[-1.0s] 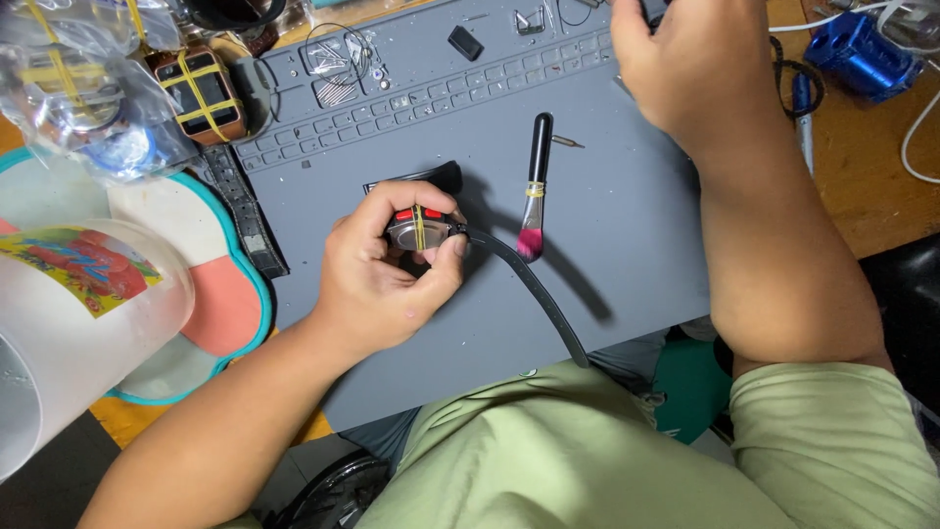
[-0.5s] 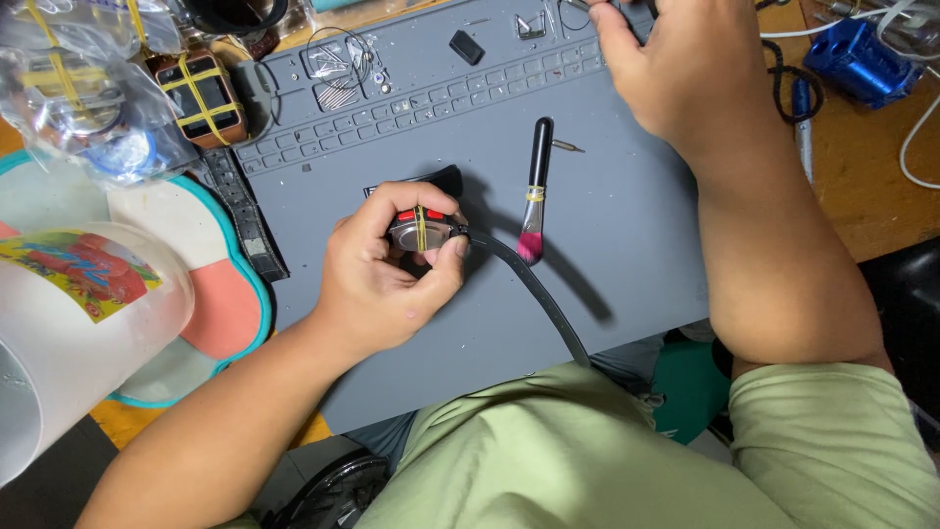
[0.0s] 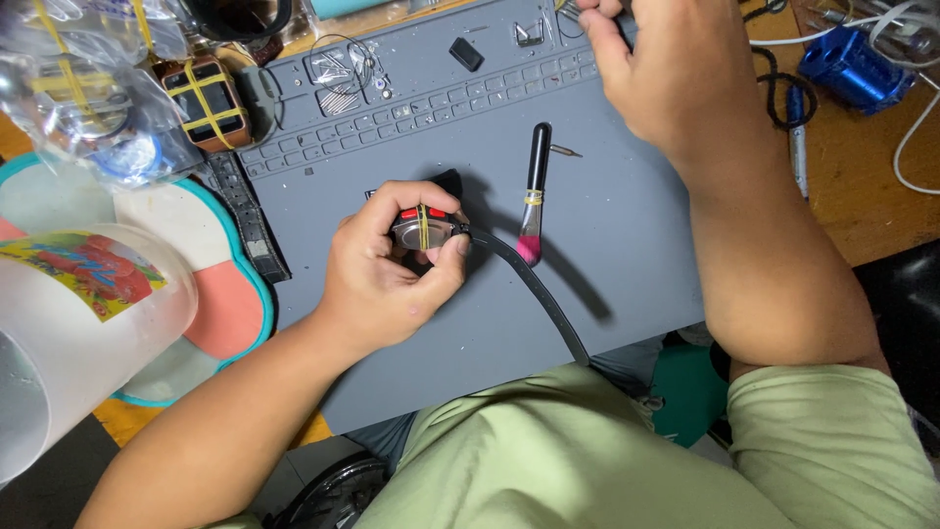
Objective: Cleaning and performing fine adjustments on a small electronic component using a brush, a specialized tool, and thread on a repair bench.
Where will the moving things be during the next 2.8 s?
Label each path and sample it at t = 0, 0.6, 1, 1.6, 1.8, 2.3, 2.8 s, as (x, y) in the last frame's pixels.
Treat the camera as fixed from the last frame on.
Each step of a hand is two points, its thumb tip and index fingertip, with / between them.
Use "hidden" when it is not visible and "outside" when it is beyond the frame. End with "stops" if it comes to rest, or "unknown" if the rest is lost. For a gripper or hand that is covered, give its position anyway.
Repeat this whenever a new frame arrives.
black and red watch with yellow rubber bands: (425, 229) (429, 239) (439, 273) (450, 279) (434, 268) (418, 262) (416, 260)
gray precision screwdriver: (627, 26) outside (604, 66) (529, 167) (592, 113) (584, 137) (580, 136)
small metal screw pin: (566, 150) (566, 150) (519, 149) (491, 205) (482, 221) (471, 219) (466, 218)
left hand: (463, 241)/(450, 216) (466, 254)/(455, 223) (472, 281)/(466, 262) (480, 287)/(475, 266) (472, 279)/(460, 254) (464, 271)/(446, 245) (460, 266)/(443, 246)
right hand: (594, 9)/(605, 9) (602, 21)/(605, 14) (536, 150)/(583, 136) (491, 231)/(536, 213) (570, 139)/(545, 152) (541, 160)/(518, 164) (539, 150)/(516, 161)

